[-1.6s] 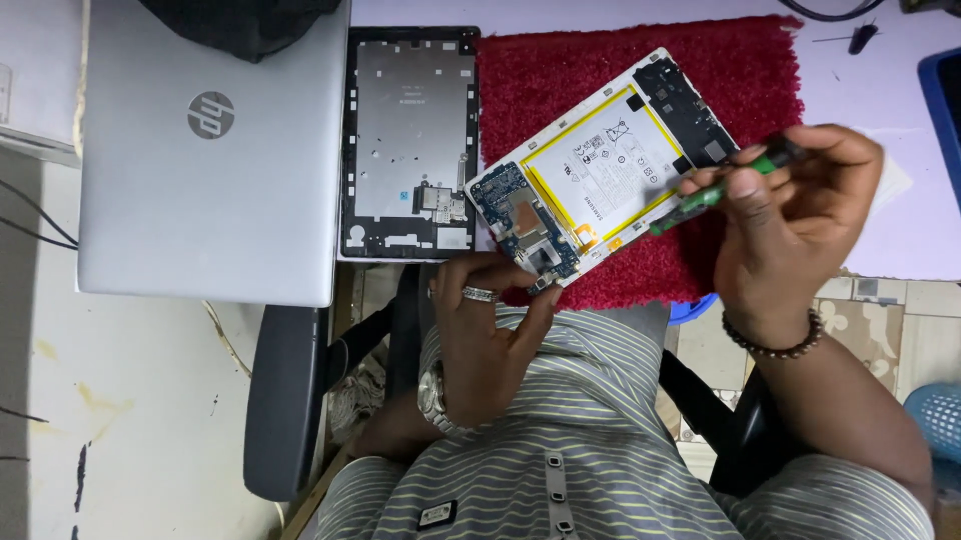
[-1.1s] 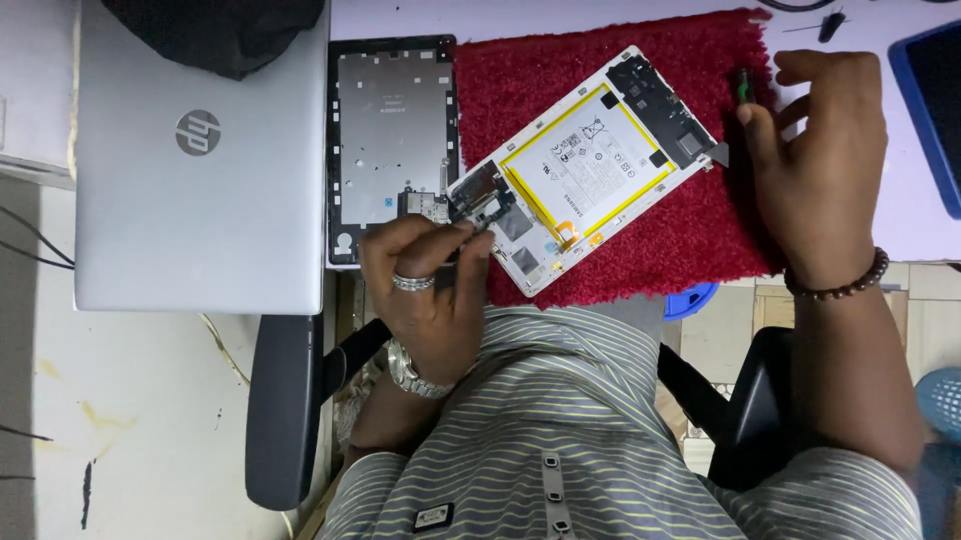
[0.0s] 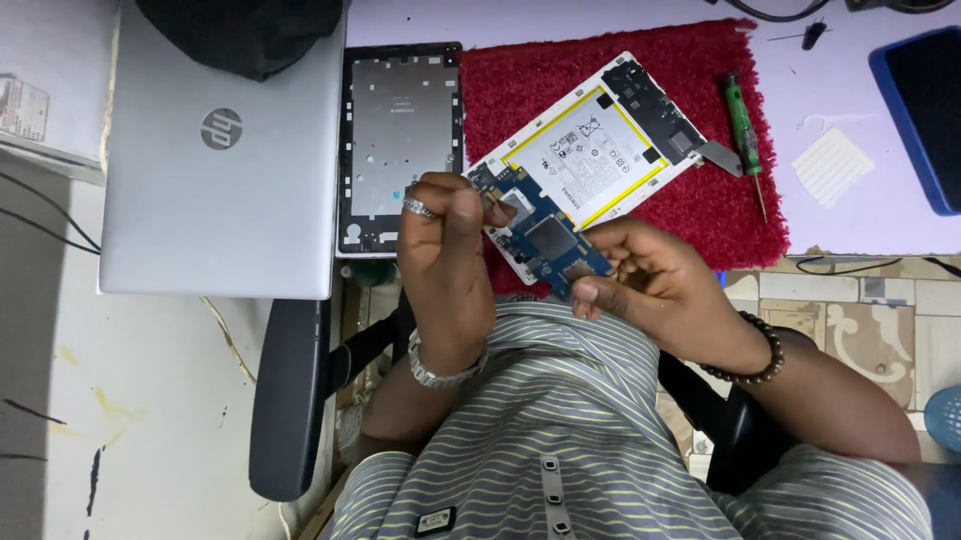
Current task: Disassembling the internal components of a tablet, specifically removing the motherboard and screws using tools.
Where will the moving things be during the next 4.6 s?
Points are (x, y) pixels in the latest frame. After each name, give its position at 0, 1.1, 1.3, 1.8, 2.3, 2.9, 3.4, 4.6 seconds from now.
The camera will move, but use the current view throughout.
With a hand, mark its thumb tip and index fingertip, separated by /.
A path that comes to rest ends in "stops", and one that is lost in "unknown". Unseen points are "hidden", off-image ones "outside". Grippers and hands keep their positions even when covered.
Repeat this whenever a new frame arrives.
blue tablet motherboard: (538, 233) (595, 208) (601, 245) (612, 234) (615, 233) (581, 207) (620, 214) (627, 207)
small camera module with gold flex connector: hidden hidden hidden hidden hidden (500, 217) (551, 234) (570, 238)
left hand: (464, 199)/(472, 219) (441, 202)/(463, 166) (487, 236)/(502, 191) (550, 281)/(534, 214) (537, 279)/(509, 201) (505, 240)/(516, 208) (553, 254)/(565, 217) (571, 268)/(580, 219)
right hand: (587, 291)/(572, 246) (629, 243)/(628, 216) (656, 221)/(666, 220) (682, 213)/(678, 218) (672, 217)/(677, 215) (694, 182)/(688, 168) (589, 246)/(588, 240) (582, 241)/(582, 253)

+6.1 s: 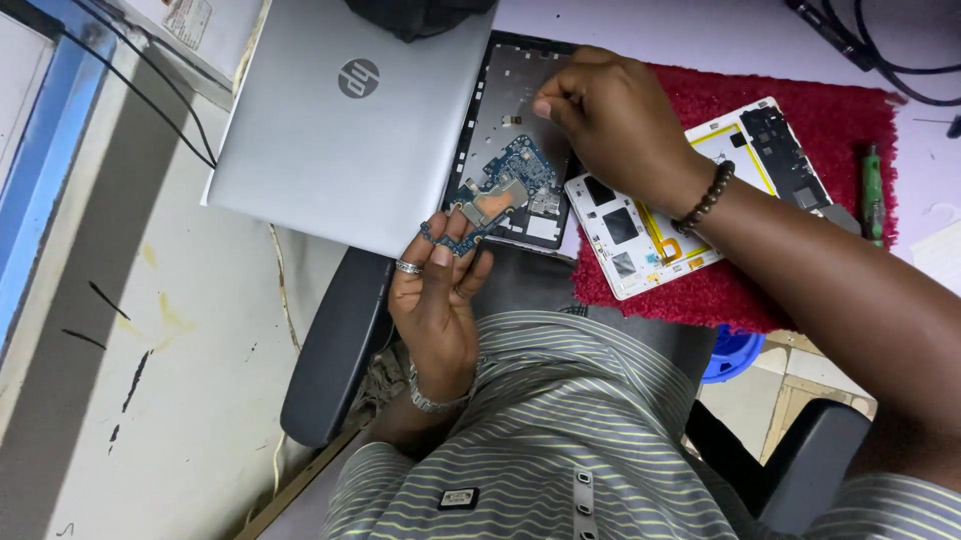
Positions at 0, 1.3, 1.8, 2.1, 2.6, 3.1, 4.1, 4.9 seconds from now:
blue tablet motherboard: (494, 197) (683, 235) (696, 241) (703, 249) (689, 240) (675, 242) (665, 236) (664, 234)
left hand: (441, 254)/(435, 224) (641, 288)/(647, 232) (668, 311)/(668, 245) (672, 319)/(682, 259) (652, 312)/(652, 247) (638, 304)/(646, 239) (630, 296)/(633, 235) (616, 279)/(629, 225)
right hand: (537, 102)/(539, 113) (669, 265)/(679, 253) (685, 269)/(700, 266) (697, 278)/(709, 287) (672, 276)/(683, 241) (647, 288)/(673, 271) (643, 274)/(668, 262) (657, 273)/(669, 268)

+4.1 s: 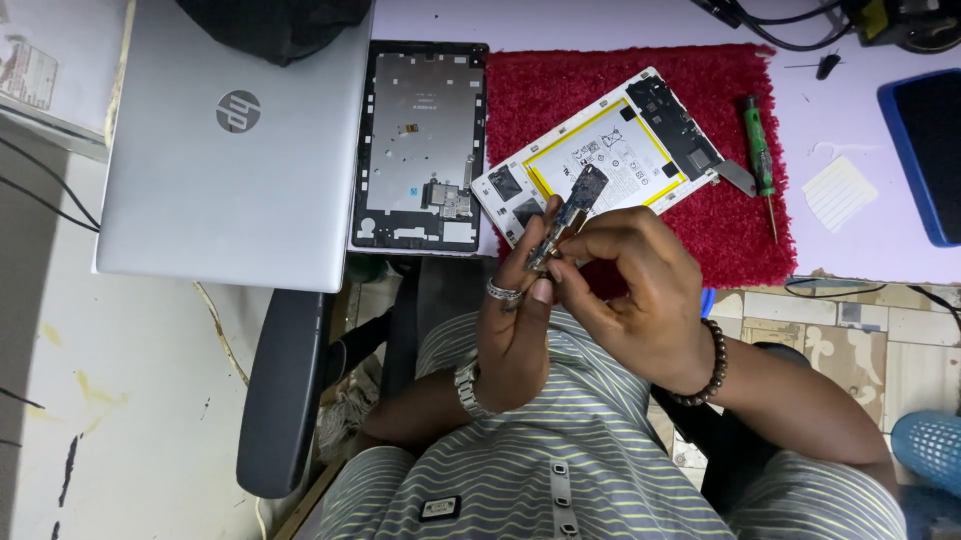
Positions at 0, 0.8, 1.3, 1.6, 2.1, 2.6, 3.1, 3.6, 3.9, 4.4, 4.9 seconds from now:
blue tablet motherboard: (566, 220) (572, 216) (579, 229) (579, 230) (573, 228) (330, 227) (334, 214) (477, 212) (525, 232) (562, 250) (626, 209)
tiny black module with gold connector: hidden (566, 250) (576, 261) (579, 260) (591, 275) (577, 251) (499, 185) (442, 136) stops
left hand: (546, 285)/(538, 224) (534, 269)/(539, 213) (541, 275)/(552, 220) (544, 273)/(555, 217) (538, 274)/(546, 221) (348, 297)/(300, 255) (340, 285)/(301, 238) (444, 268)/(444, 214) (482, 282)/(482, 251) (503, 278)/(543, 232) (565, 322)/(558, 229)
right hand: (552, 262)/(572, 246) (566, 258)/(577, 251) (581, 270)/(594, 257) (587, 267)/(599, 259) (596, 277)/(606, 270) (580, 262)/(590, 247) (452, 134)/(461, 152) (535, 191)/(528, 152) (581, 281)/(615, 199) (591, 248)/(587, 249) (638, 252)/(638, 234)

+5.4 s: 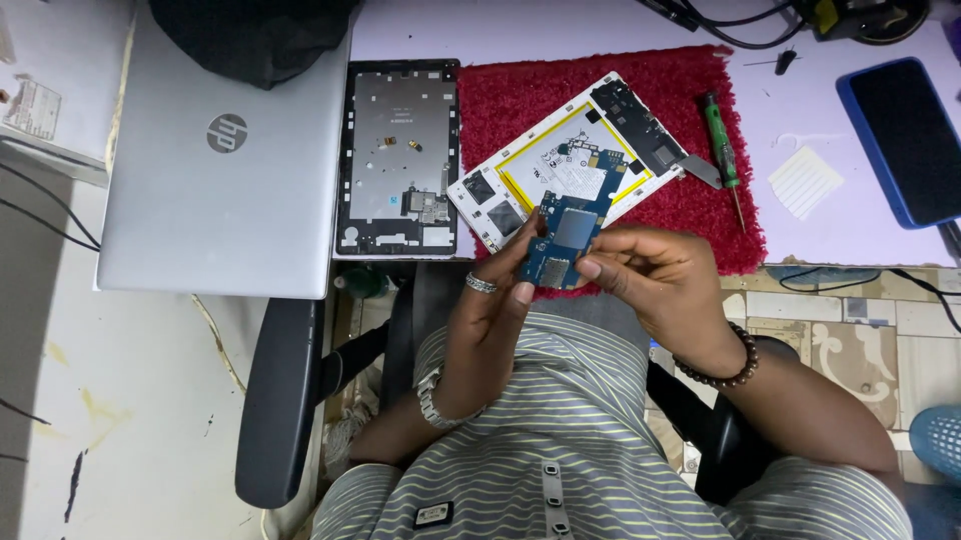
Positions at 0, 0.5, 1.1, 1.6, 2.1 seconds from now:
blue tablet motherboard: (572, 222) (557, 238) (526, 240) (517, 237) (516, 239)
left hand: (524, 289)/(531, 231) (491, 281)/(503, 239) (471, 257)/(463, 203) (470, 260)/(452, 205) (466, 260)/(453, 207)
right hand: (582, 265)/(579, 242) (627, 236)/(618, 202) (603, 258)/(596, 250) (592, 250)/(587, 225) (603, 245)/(590, 227)

